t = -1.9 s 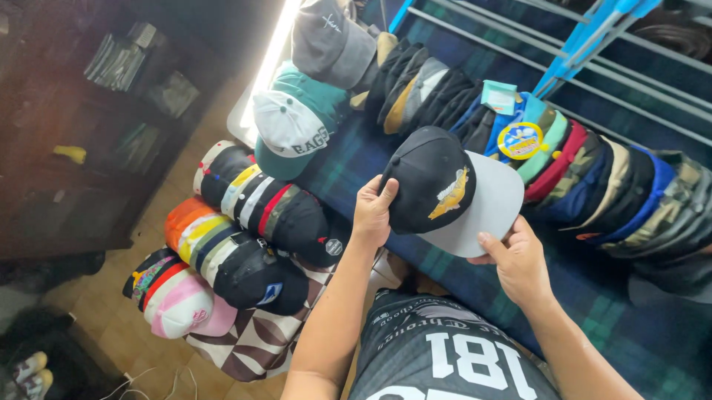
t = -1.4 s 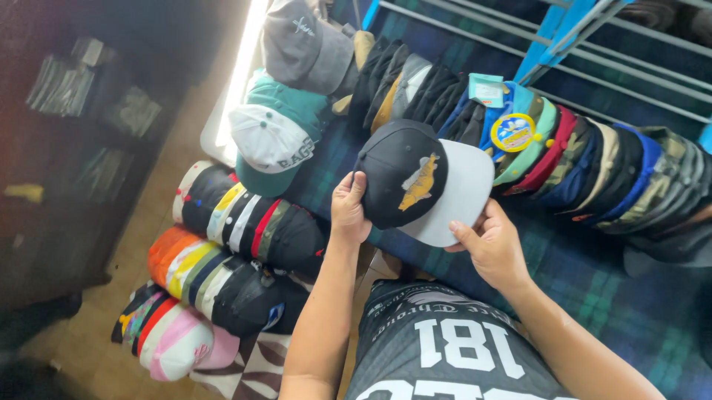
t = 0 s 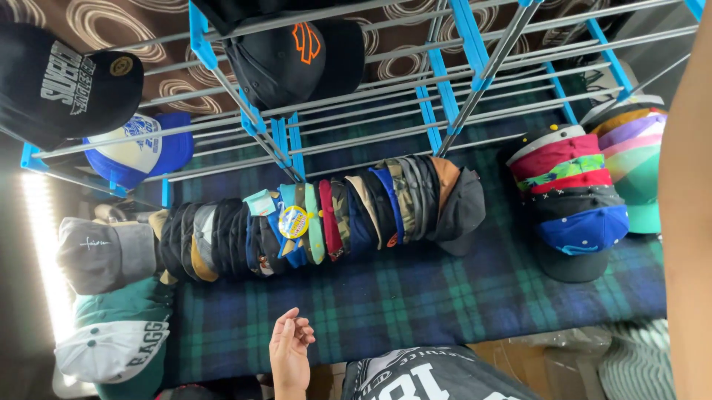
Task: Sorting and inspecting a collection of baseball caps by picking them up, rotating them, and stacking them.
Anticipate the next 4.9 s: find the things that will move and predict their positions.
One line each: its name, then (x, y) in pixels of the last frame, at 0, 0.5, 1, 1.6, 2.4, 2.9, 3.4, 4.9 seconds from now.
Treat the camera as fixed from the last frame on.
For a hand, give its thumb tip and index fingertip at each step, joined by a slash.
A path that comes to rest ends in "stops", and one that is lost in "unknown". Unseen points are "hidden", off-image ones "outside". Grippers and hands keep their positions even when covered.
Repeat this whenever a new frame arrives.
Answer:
black cap with white lettering and gold sticker: (462, 211) (462, 211) (462, 211) (465, 207) (358, 282) (130, 117) (111, 116) (111, 116)
brown cap with round patch: (444, 178) (444, 178) (444, 178) (444, 178) (444, 178) (444, 178) (444, 178) (503, 244)
left hand: (289, 321)/(297, 312) (344, 354)/(347, 344) (381, 338)/(379, 329) (423, 321)/(418, 310) (324, 332)/(313, 314) (265, 369)/(262, 349) (259, 373)/(258, 357) (440, 284)/(436, 271)

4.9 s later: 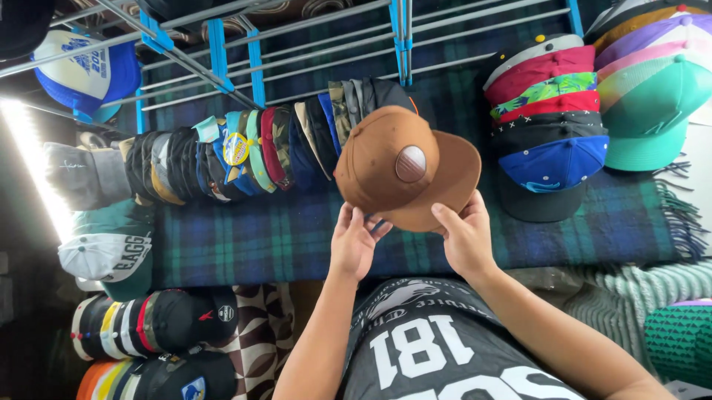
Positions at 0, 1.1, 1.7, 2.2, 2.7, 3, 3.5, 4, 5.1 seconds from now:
brown cap with round patch: (403, 169) (366, 220) (443, 252) (552, 177) (555, 167) stops
black cap with orange PROF lettering: (395, 96) (395, 96) (395, 96) (395, 96) (395, 96) (408, 115) (433, 144) (446, 191) (438, 195)
left hand: (357, 211)/(358, 199) (311, 214)/(335, 209) (349, 239)/(368, 231) (386, 243)/(395, 237) (411, 167)/(379, 148) (405, 132)/(374, 116) (421, 136)/(417, 139) (407, 179)/(430, 172) (390, 203)/(407, 203)
right hand: (438, 206)/(452, 200) (419, 254)/(441, 217) (466, 288)/(475, 280) (539, 211)/(592, 221) (524, 185)/(591, 176) (536, 225)/(585, 207) (487, 223)/(509, 183) (472, 215)/(469, 213) (439, 270)/(458, 245)

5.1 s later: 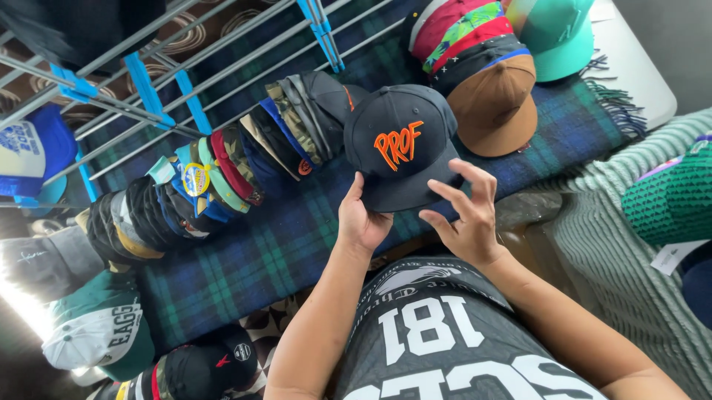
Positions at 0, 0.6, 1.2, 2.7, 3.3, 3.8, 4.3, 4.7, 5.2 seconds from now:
black cap with orange PROF lettering: (400, 144) (488, 147) (499, 105) hidden hidden (499, 108) stops
black cap with orange emblem: (334, 102) (334, 102) (334, 102) (192, 15) (159, 33) hidden hidden hidden hidden
grey cap with red splatter and black brim: hidden hidden hidden (327, 109) (327, 109) (327, 109) (329, 106) (362, 133) (384, 148)
left hand: (361, 175)/(377, 169) (387, 184)/(387, 171) (376, 161)/(358, 153) (267, 276)/(261, 270) (240, 286)/(236, 281) (265, 283)/(263, 279) (320, 256)/(316, 251) (341, 187)/(348, 174) (339, 180)/(360, 165)
right hand: (424, 210)/(434, 181) (498, 185)/(506, 178) (486, 138)/(525, 113) outside outside (374, 111)/(380, 108) (360, 105)/(369, 104) (387, 171)/(398, 153) (435, 172)/(432, 166)

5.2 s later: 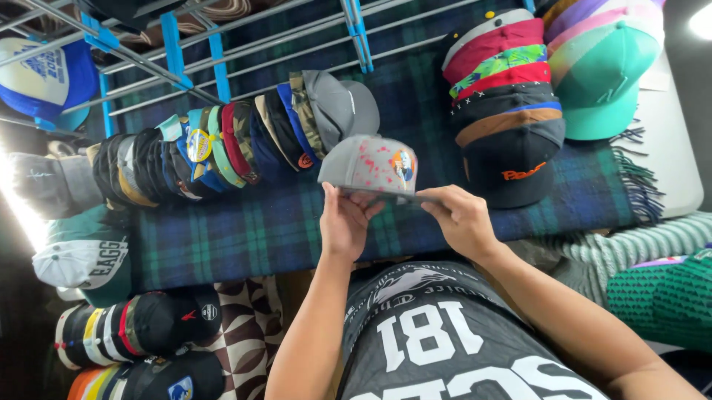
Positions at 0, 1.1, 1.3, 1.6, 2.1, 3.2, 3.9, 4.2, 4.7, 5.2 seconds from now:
grey cap with red splatter and black brim: (376, 170) (411, 193) (453, 199) (524, 191) (521, 162) (521, 151) stops
grey cap with round purple logo: (343, 106) (343, 106) (343, 106) (343, 106) (343, 113) (383, 177) (414, 211) (486, 227) (521, 181) (524, 182)
camouflage cap with letter S: (305, 113) (305, 113) (305, 113) (305, 113) (305, 113) (305, 113) (305, 113) (305, 113) (336, 111) (388, 140)
left hand: (329, 186)/(354, 176) (378, 226)/(386, 204) (410, 241)/(416, 216) (400, 223)/(393, 200) (342, 132)/(316, 123) (324, 152)/(324, 145) (374, 211)/(374, 195) (402, 206)/(407, 187) (344, 139)/(307, 127) (343, 130)/(348, 124)
right hand: (425, 204)/(424, 197) (421, 263)/(449, 237) (462, 248)/(482, 241) (518, 231)/(537, 233) (498, 194)/(535, 193) (430, 209)/(432, 165) (472, 221)/(460, 225) (508, 258)/(519, 256) (505, 203)/(543, 201) (466, 216)/(497, 197)

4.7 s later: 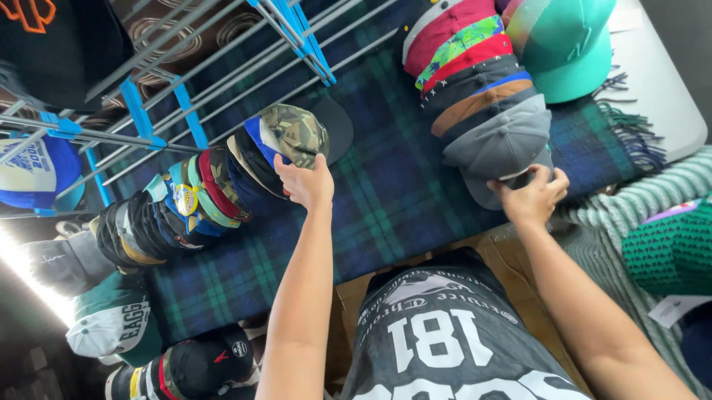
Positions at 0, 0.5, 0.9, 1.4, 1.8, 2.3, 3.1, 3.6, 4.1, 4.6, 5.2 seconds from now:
camouflage cap with letter S: (305, 133) (354, 152) (382, 186) (365, 188) (363, 217) (370, 224) (359, 211) (327, 260) (336, 246) (340, 225) (403, 216)
left hand: (319, 159)/(281, 157) (309, 158)/(313, 150) (250, 188)/(321, 160) (324, 196)/(346, 182) (311, 215)/(342, 206) (367, 234)/(360, 217) (301, 257)/(274, 243) (336, 240)/(334, 221) (301, 261)/(314, 233) (276, 268)/(309, 220) (328, 238)/(362, 205)
right hand: (495, 184)/(533, 174) (454, 211)/(478, 188) (419, 190)/(418, 184) (418, 232)/(395, 235) (409, 246)/(390, 246) (410, 226)/(414, 236) (412, 204)/(415, 207) (395, 282)/(368, 291) (385, 292)/(352, 301) (368, 294)/(354, 287) (461, 193)/(441, 186)

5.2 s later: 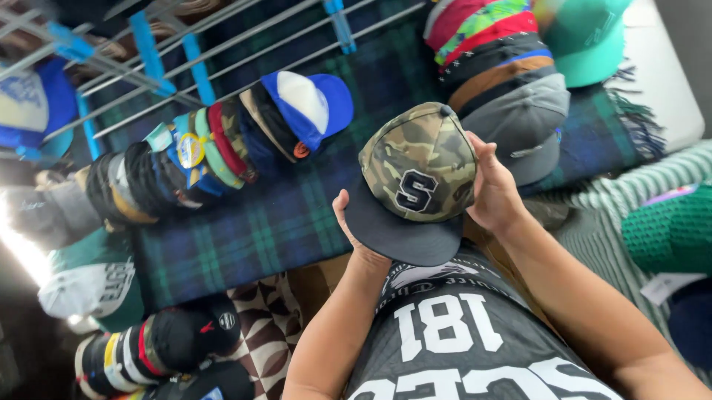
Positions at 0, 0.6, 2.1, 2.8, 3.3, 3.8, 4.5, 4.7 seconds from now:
camouflage cap with letter S: (414, 180) (481, 189) (500, 126) stops
blue and white trucker cap: (308, 108) (308, 108) (311, 89) (260, 155) (74, 122) (6, 96) (4, 87) (4, 87)
left hand: (340, 192)/(375, 163) (451, 175)/(450, 168) (326, 110)/(311, 115) (287, 215)/(270, 202) (115, 153)/(118, 155) (51, 106)/(70, 113) (222, 196)/(222, 205) (249, 223)/(250, 230)
right hand: (482, 146)/(461, 143) (541, 147)/(535, 161) (450, 149)/(482, 120) (303, 166)/(306, 151) (252, 192)/(252, 179) (287, 192)/(291, 186) (353, 110)/(367, 108) (344, 100)/(358, 99)

